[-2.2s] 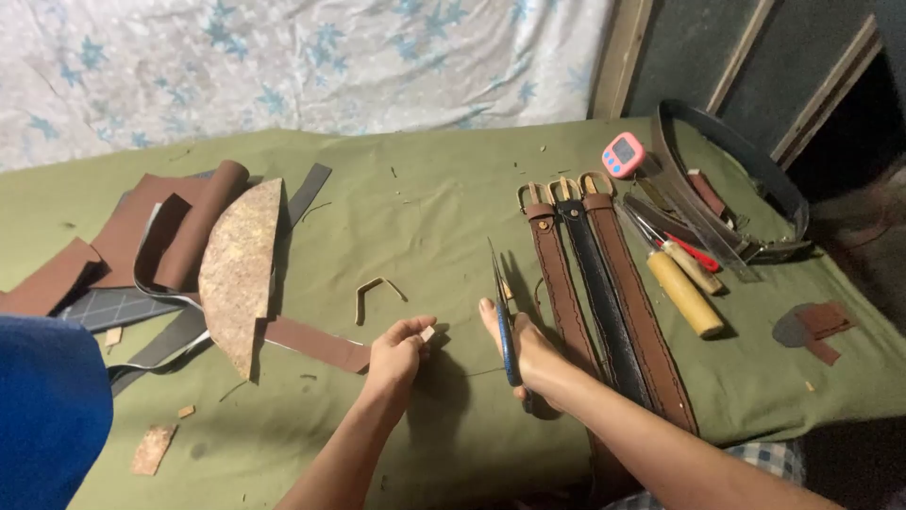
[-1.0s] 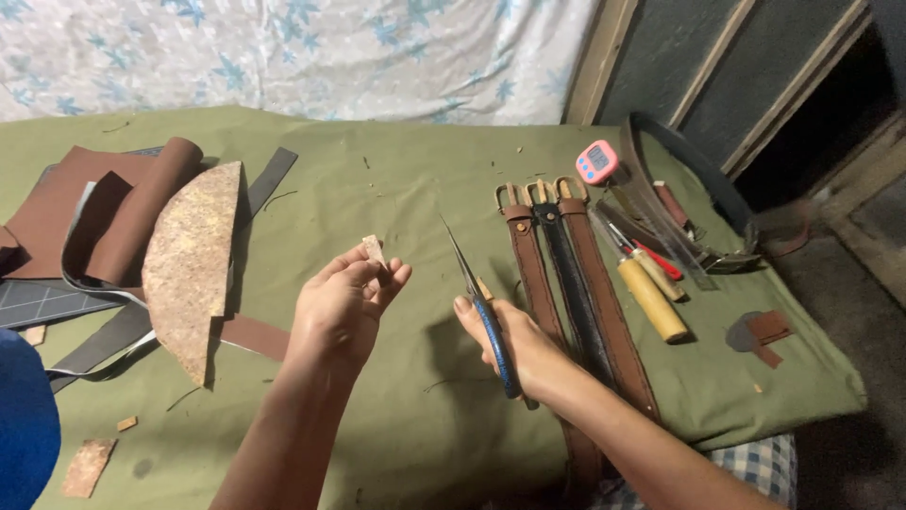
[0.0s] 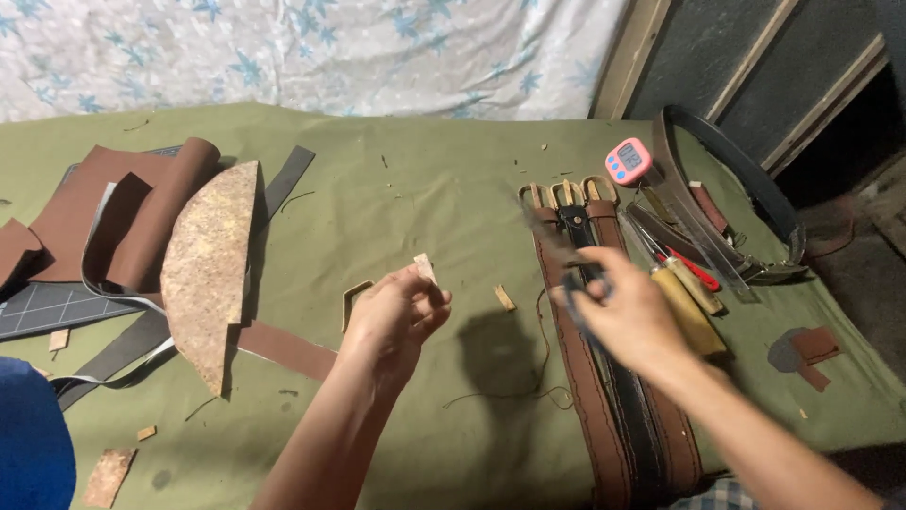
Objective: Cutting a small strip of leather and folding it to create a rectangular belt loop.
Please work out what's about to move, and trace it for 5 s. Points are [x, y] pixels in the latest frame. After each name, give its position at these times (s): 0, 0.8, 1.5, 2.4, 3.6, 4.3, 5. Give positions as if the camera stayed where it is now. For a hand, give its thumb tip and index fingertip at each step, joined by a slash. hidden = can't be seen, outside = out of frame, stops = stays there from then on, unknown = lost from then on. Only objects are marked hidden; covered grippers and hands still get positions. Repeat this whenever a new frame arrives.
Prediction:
blue-handled scissors: [569, 272] [680, 290] [686, 294] [697, 295] stops
short flat tan leather strip: [425, 269] [441, 278] [437, 279] [491, 268] [448, 225] [460, 214] [465, 260]
left hand: [438, 292]/[429, 269] [442, 299]/[447, 285] [440, 299]/[440, 285] [478, 284]/[453, 249] [434, 229]/[427, 216] [499, 418]/[494, 370] [457, 428]/[446, 344]
right hand: [570, 300]/[579, 258] [677, 289]/[695, 281] [684, 291]/[696, 267] [493, 242]/[493, 250] [467, 225]/[462, 212] [475, 210]/[473, 222] [483, 258]/[480, 274]

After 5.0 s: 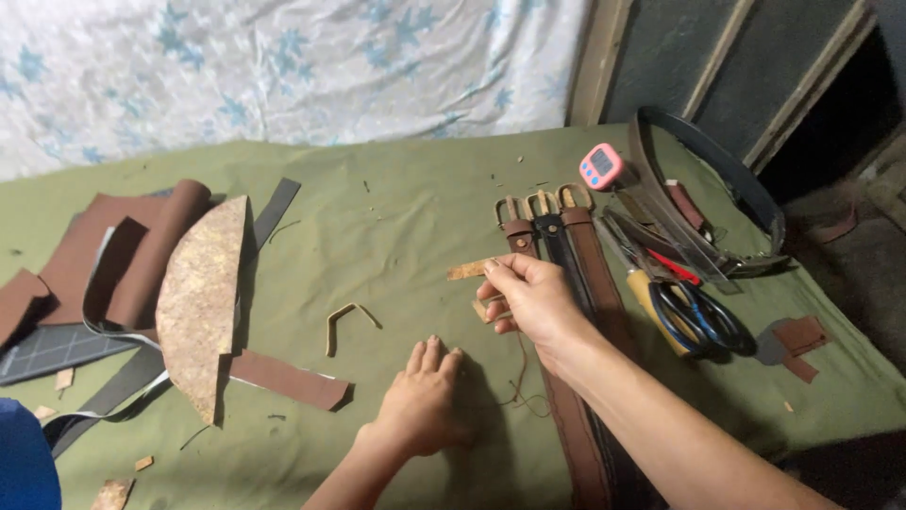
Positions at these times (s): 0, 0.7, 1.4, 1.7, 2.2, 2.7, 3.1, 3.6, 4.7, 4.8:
short flat tan leather strip: [469, 269] [464, 262] [453, 236] [455, 238] [451, 254] [502, 305] [477, 351] [480, 282] [480, 248] [477, 247]
U-shaped folded tan leather strip: [343, 309] [343, 309] [343, 309] [343, 309] [343, 309] [343, 309] [382, 302] [436, 233] [449, 207] [443, 208]
left hand: [468, 435]/[457, 351] [457, 306]/[438, 285] [433, 241]/[438, 245] [438, 242]/[444, 248] [438, 253]/[441, 256] [398, 296]/[391, 285] [367, 316]/[374, 305] [433, 253]/[429, 233] [438, 236]/[439, 222] [444, 252]/[452, 238]
right hand: [487, 267]/[484, 282] [487, 264]/[482, 259] [473, 229]/[458, 247] [476, 231]/[477, 234] [465, 248]/[471, 254] [518, 299]/[518, 311] [492, 346]/[494, 353] [488, 268]/[492, 281] [489, 231]/[483, 224] [489, 231]/[482, 224]

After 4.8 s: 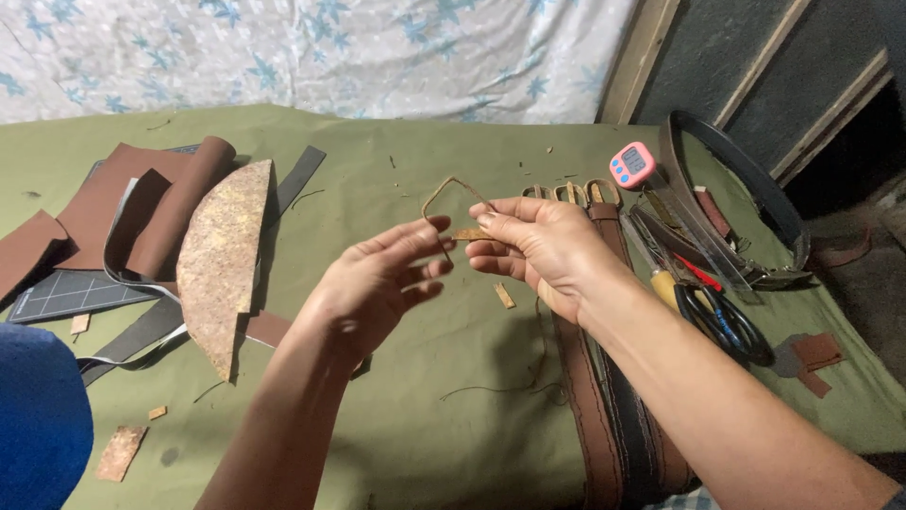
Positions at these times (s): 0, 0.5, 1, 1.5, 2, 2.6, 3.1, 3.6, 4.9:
short flat tan leather strip: [470, 234] [466, 244] [469, 254] [468, 258] [468, 258] [458, 249] stops
U-shaped folded tan leather strip: [440, 187] [448, 172] [458, 176] [468, 185] [464, 195] [464, 193] [451, 195] [447, 187] [464, 187]
left hand: [439, 234]/[446, 223] [442, 234]/[449, 222] [455, 238]/[458, 228] [451, 243]/[460, 233] [443, 250]/[450, 242] [432, 243]/[437, 228] [430, 243]/[432, 232] [424, 239]/[424, 229] [438, 252]/[428, 215]
right hand: [482, 218]/[476, 213] [476, 227]/[476, 222] [477, 238]/[479, 234] [478, 242]/[484, 236] [469, 237]/[478, 232] [468, 233]/[471, 239] [477, 245]/[472, 240] [477, 238]/[466, 234] [476, 247]/[464, 249]

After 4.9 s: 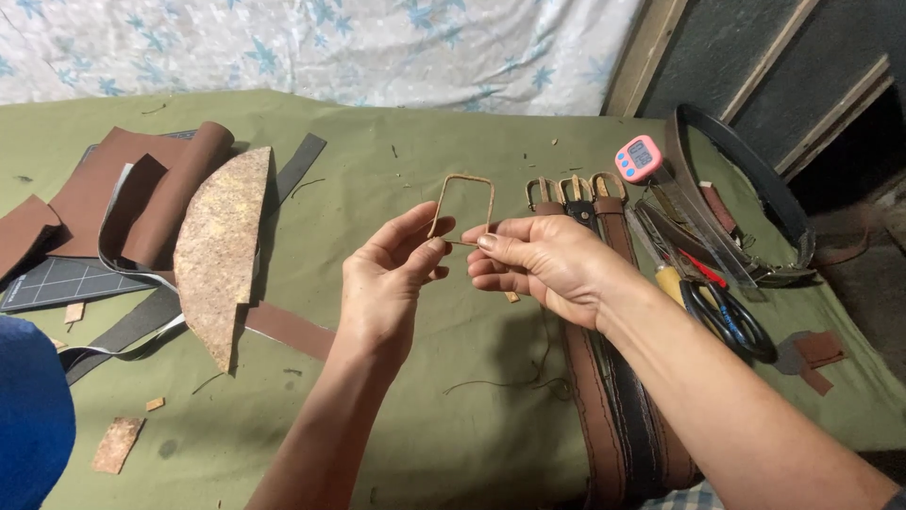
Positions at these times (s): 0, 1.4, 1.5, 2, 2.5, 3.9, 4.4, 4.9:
short flat tan leather strip: [462, 244] [462, 244] [463, 247] [460, 254] [480, 248] [492, 243] [494, 240] [486, 244]
U-shaped folded tan leather strip: [470, 177] [462, 179] [461, 181] [462, 191] [485, 185] [500, 177] stops
left hand: [443, 244]/[432, 205] [428, 249]/[437, 229] [430, 250]/[438, 230] [430, 255]/[433, 232] [451, 248]/[446, 230] [466, 243]/[458, 226] [465, 240]/[459, 223] [459, 240]/[452, 224]
right hand: [481, 239]/[468, 241] [480, 239]/[470, 242] [480, 242]/[471, 246] [476, 253]/[471, 248] [499, 249]/[490, 241] [514, 243]/[504, 238] [514, 243]/[504, 237] [504, 228]/[495, 252]

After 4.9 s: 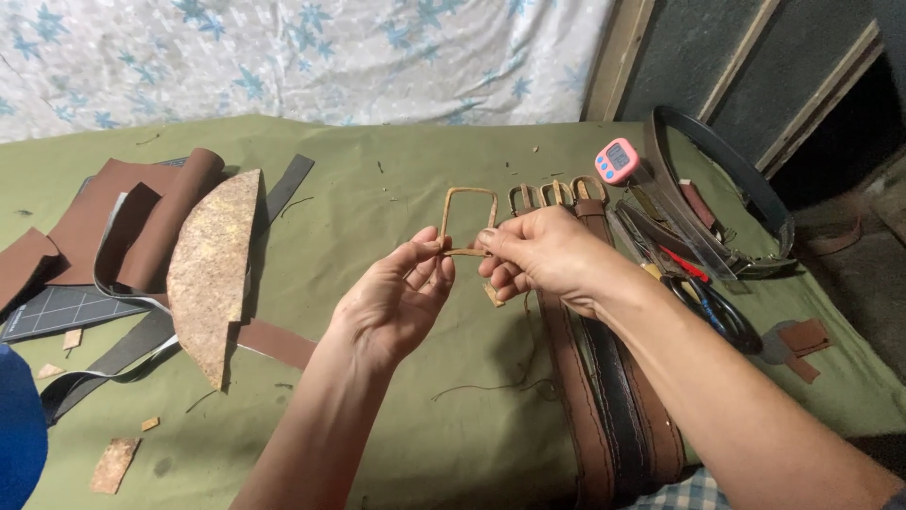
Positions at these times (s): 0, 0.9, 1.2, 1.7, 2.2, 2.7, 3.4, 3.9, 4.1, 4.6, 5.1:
U-shaped folded tan leather strip: [473, 190] [473, 201] [481, 205] [473, 207] [471, 207] [471, 210] [474, 201] [447, 194] [440, 192] [452, 188] [463, 197]
left hand: [437, 249]/[432, 235] [441, 261]/[434, 242] [456, 258]/[450, 252] [463, 261]/[448, 259] [459, 259]/[449, 258] [458, 262]/[450, 263] [454, 279]/[449, 257] [446, 262]/[433, 244] [444, 260]/[432, 242] [449, 258]/[439, 245] [451, 262]/[442, 252]
right hand: [480, 236]/[474, 259] [482, 254]/[486, 259] [487, 256]/[491, 262] [483, 254]/[489, 259] [484, 259]/[486, 258] [486, 262]/[487, 262] [491, 258]/[490, 257] [479, 249]/[473, 233] [478, 244]/[469, 223] [485, 249]/[479, 235] [481, 257]/[480, 252]

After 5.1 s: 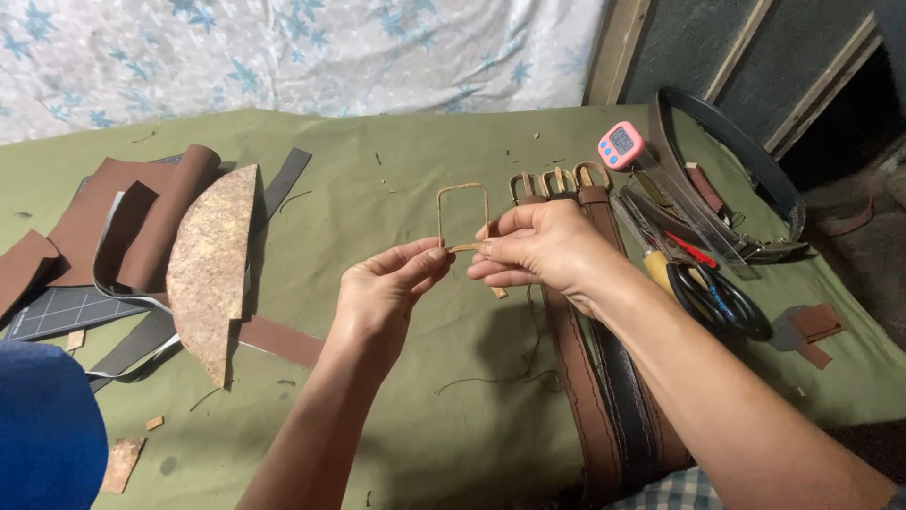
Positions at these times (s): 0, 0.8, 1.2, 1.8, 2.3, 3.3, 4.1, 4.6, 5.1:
short flat tan leather strip: [463, 248] [466, 254] [462, 248] [437, 234] [404, 270] [434, 238] [405, 263] [395, 261] [392, 275]
U-shaped folded tan leather strip: [460, 186] [468, 190] [470, 186] [511, 268] [475, 278] stops
left hand: [450, 252]/[441, 242] [444, 254]/[438, 244] [437, 246]/[434, 229] [417, 236]/[397, 198] [387, 273]/[381, 269] [434, 238]/[427, 240] [398, 267]/[397, 270] [394, 263]/[387, 266] [390, 278]/[386, 279]
right hand: [480, 246]/[480, 241] [488, 219]/[486, 243] [464, 177]/[470, 188] [515, 258]/[510, 268] [500, 268]/[502, 264] [493, 228]/[489, 237] [633, 252]/[622, 249] [545, 303]/[537, 303] [482, 385]/[490, 347]

